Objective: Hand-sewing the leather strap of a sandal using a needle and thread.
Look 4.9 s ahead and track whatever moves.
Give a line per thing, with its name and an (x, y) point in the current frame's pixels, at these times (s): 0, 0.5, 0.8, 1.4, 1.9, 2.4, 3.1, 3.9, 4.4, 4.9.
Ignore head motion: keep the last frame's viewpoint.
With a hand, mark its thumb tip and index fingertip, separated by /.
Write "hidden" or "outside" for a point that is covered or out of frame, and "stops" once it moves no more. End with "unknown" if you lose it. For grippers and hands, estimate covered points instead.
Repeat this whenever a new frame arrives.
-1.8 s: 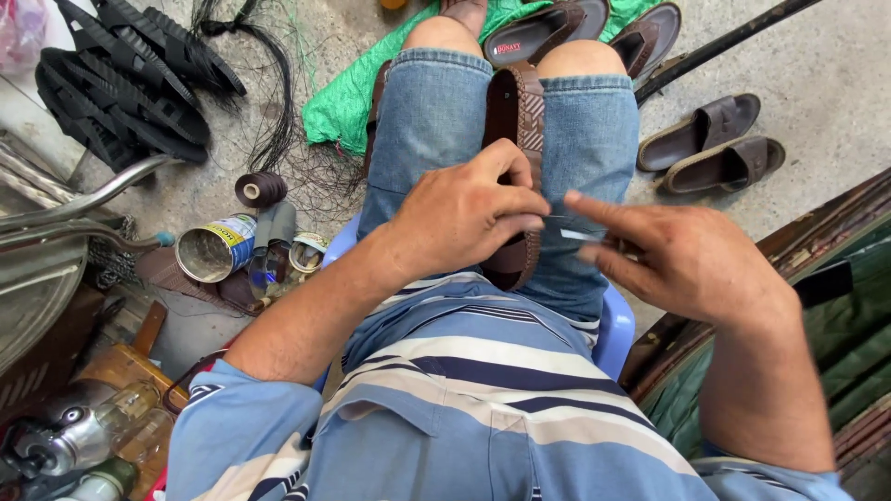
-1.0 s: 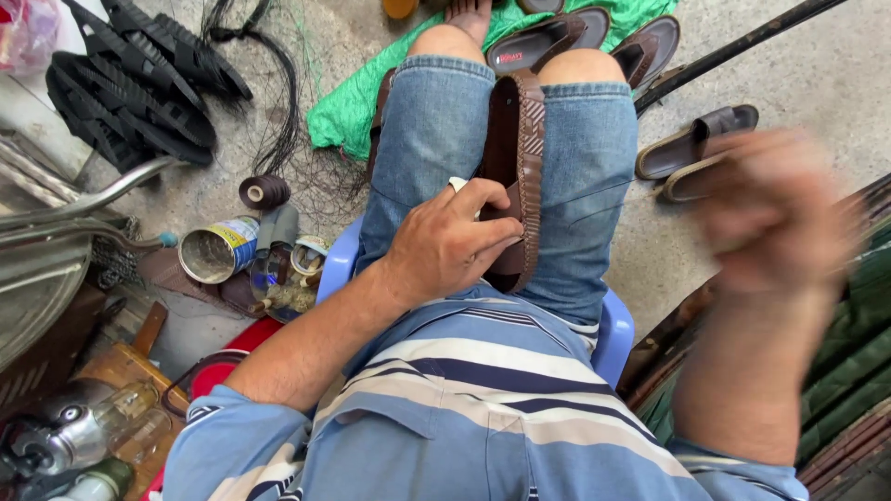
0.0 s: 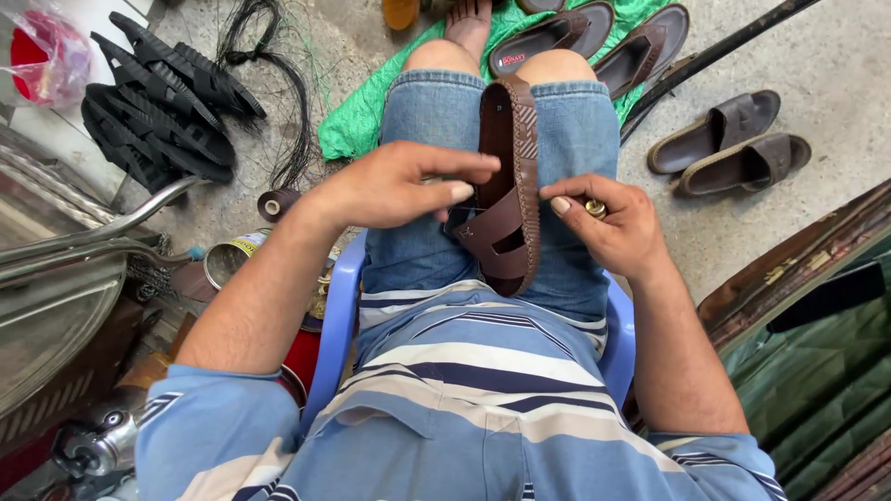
brass-handled sewing awl: (592, 207) (593, 205) (694, 162) (532, 194) (580, 212) (576, 210) hidden hidden hidden (596, 220)
thin dark sewing thread: (471, 209) (455, 208) (444, 207) hidden hidden hidden hidden hidden hidden (542, 220)
left hand: (464, 196)/(495, 165) (492, 186)/(512, 169) (274, 82)/(261, 56) (476, 205)/(505, 75) (511, 227)/(504, 198) (507, 225)/(498, 212) (489, 230)/(495, 212) (491, 209)/(510, 181) (512, 190)/(543, 160) (530, 213)/(533, 203)
right hand: (556, 201)/(549, 194) (555, 195)/(548, 184) (661, 144)/(675, 124) (476, 188)/(505, 176) (584, 215)/(541, 197) (579, 210)/(534, 197) (554, 221)/(551, 214) (545, 235)/(531, 218) (621, 238)/(593, 192) (553, 219)/(546, 212)

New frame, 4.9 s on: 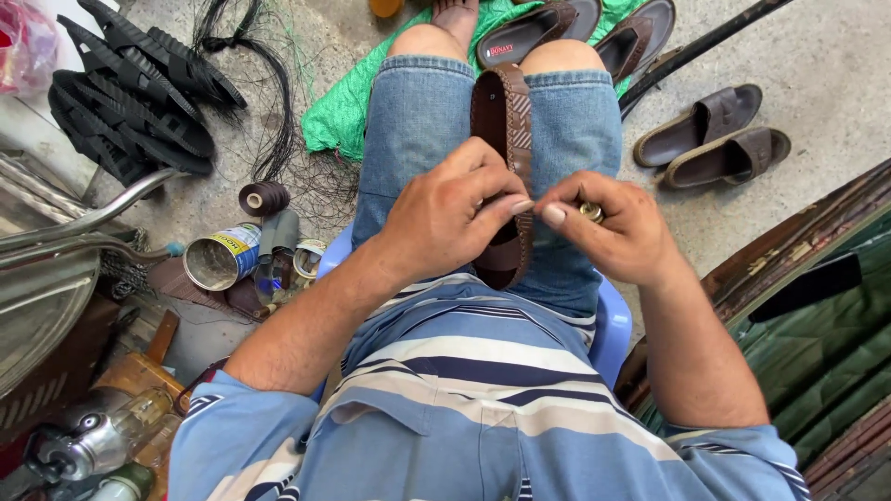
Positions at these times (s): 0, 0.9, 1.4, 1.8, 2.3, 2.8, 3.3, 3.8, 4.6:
brass-handled sewing awl: (589, 212) (813, 175) (572, 205) (577, 213) (616, 216) (557, 204) hidden hidden hidden
thin dark sewing thread: (535, 212) (464, 201) (448, 194) (439, 193) (430, 192) hidden hidden hidden hidden
left hand: (523, 204)/(526, 194) (440, 205)/(468, 183) (416, 101)/(441, 115) (483, 177)/(496, 165) (281, 112)/(266, 111) (486, 222)/(480, 199) (519, 237)/(517, 217) (512, 244)/(525, 214) (478, 189)/(492, 184)
right hand: (546, 211)/(538, 204) (803, 138)/(798, 111) (528, 195)/(528, 188) (526, 202)/(527, 195) (614, 223)/(582, 189) (561, 201)/(522, 191) (551, 218)/(530, 191) (544, 202)/(535, 196) (542, 219)/(526, 193)

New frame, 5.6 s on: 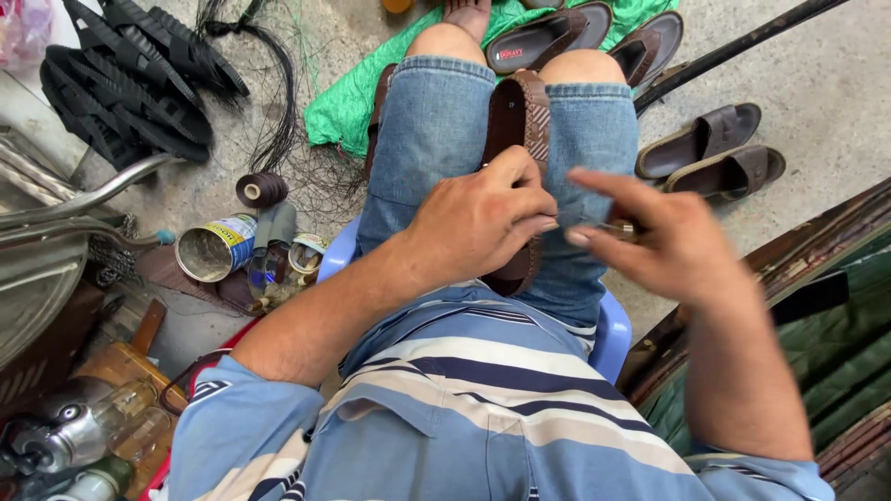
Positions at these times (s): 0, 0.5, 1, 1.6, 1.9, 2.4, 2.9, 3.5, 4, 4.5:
brass-handled sewing awl: (615, 230) (588, 235) (632, 217) (590, 205) (587, 208) (597, 205) hidden hidden hidden hidden
thin dark sewing thread: (560, 227) (521, 216) (485, 206) (472, 207) (459, 206) (440, 204) hidden hidden hidden (559, 203)
left hand: (551, 224)/(548, 211) (528, 238)/(528, 235) (466, 211)/(488, 193) (470, 182)/(498, 153) (484, 205)/(510, 178) (364, 110)/(360, 144) (506, 224)/(495, 204) (503, 226)/(512, 206) (495, 208)/(514, 200) (473, 202)/(531, 195)
right hand: (575, 245)/(569, 180) (552, 243)/(560, 231) (603, 217)/(610, 178) (547, 199)/(547, 191) (543, 200)/(544, 191) (599, 219)/(570, 184) (573, 221)/(531, 197) (551, 222)/(535, 209) (536, 233)/(528, 204) (639, 252)/(598, 197)

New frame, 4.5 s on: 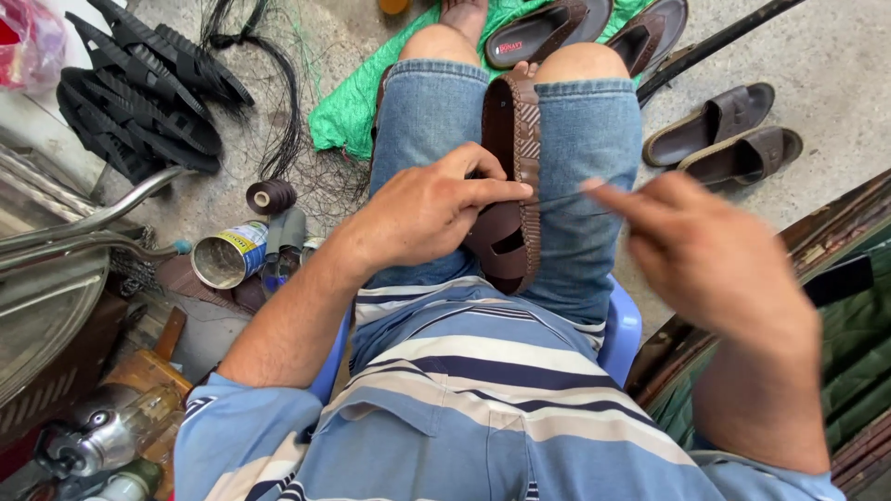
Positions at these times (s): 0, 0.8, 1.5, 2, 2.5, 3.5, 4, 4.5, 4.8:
brass-handled sewing awl: hidden (568, 217) (571, 212) (587, 209) (632, 230) (586, 219) (568, 215) (566, 214) (574, 214)
thin dark sewing thread: (557, 199) (514, 204) (480, 207) (462, 203) (444, 198) hidden hidden hidden hidden
left hand: (471, 202)/(529, 193) (516, 241)/(520, 234) (464, 214)/(464, 210) (487, 200)/(501, 178) (338, 135)/(312, 142) (535, 228)/(534, 217) (490, 224)/(494, 210) (487, 195)/(506, 182) (474, 206)/(549, 168)
right hand: (641, 245)/(597, 191) (552, 231)/(555, 211) (561, 211)/(551, 198) (538, 200)/(538, 195) (634, 247)/(597, 206) (565, 219)/(540, 196) (556, 221)/(544, 200) (547, 222)/(537, 205) (559, 228)/(542, 210)

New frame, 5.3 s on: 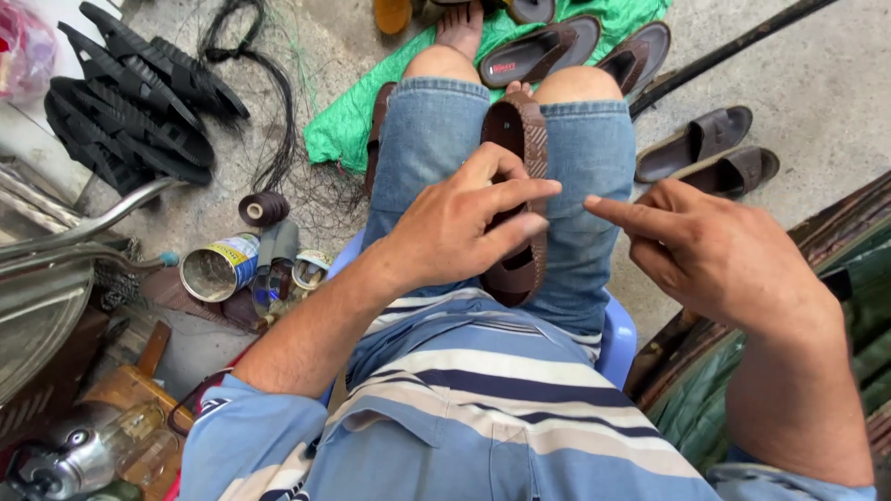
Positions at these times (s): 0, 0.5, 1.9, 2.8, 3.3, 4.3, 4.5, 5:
brass-handled sewing awl: (585, 227) (598, 227) (592, 222) (567, 226) hidden hidden hidden (568, 230)
left hand: (538, 222)/(557, 186) (522, 233)/(524, 223) (490, 225)/(510, 195) (501, 239)/(510, 179) (511, 236)/(513, 218) (497, 220)/(511, 190) (490, 224)/(536, 198) (484, 225)/(500, 175)
right hand: (635, 244)/(587, 196) (558, 218)/(562, 222) (548, 215)/(548, 206) (566, 233)/(532, 209) (559, 246)/(535, 204) (545, 243)/(532, 215) (556, 257)/(528, 216) (574, 245)/(540, 212)

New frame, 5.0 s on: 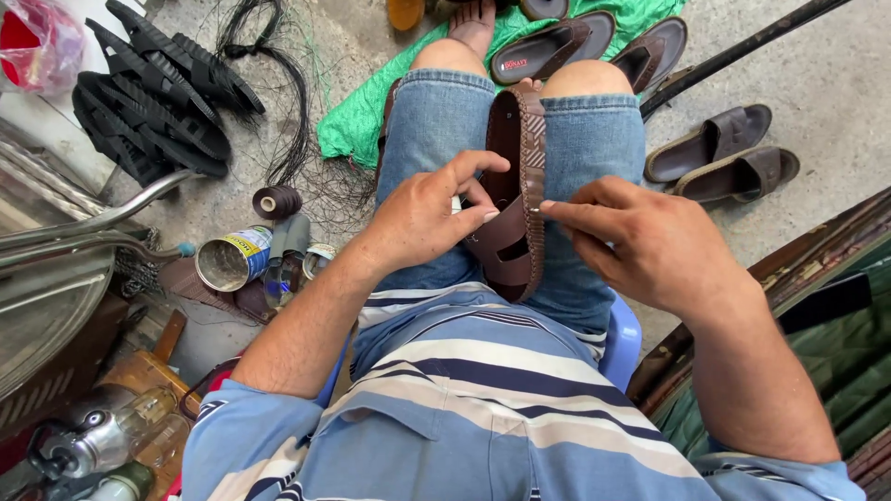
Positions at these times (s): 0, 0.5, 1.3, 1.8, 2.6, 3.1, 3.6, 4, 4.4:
brown leather slide sandal: (512, 193) (513, 191) (512, 191) (515, 191) (518, 202) (512, 190) (522, 185) (534, 195) (534, 180)
brass-handled sewing awl: (571, 223) hidden hidden hidden (622, 196) (584, 204) (593, 217) (607, 241) (599, 218)
thin dark sewing thread: hidden hidden hidden hidden hidden (486, 205) (498, 206) (508, 207) hidden
left hand: (486, 216)/(503, 166) (493, 217)/(498, 179) (500, 210)/(523, 187) (552, 232)/(557, 199) (510, 232)/(514, 226) (461, 211)/(478, 198) (494, 217)/(513, 186) (486, 192)/(516, 180) (520, 219)/(537, 159)
right hand: (577, 238)/(542, 204) (568, 232)/(535, 198) (545, 228)/(536, 210) (622, 236)/(583, 188) (579, 202)/(573, 196) (568, 205)/(568, 191) (553, 203)/(552, 197) (567, 246)/(570, 219) (603, 227)/(566, 197)

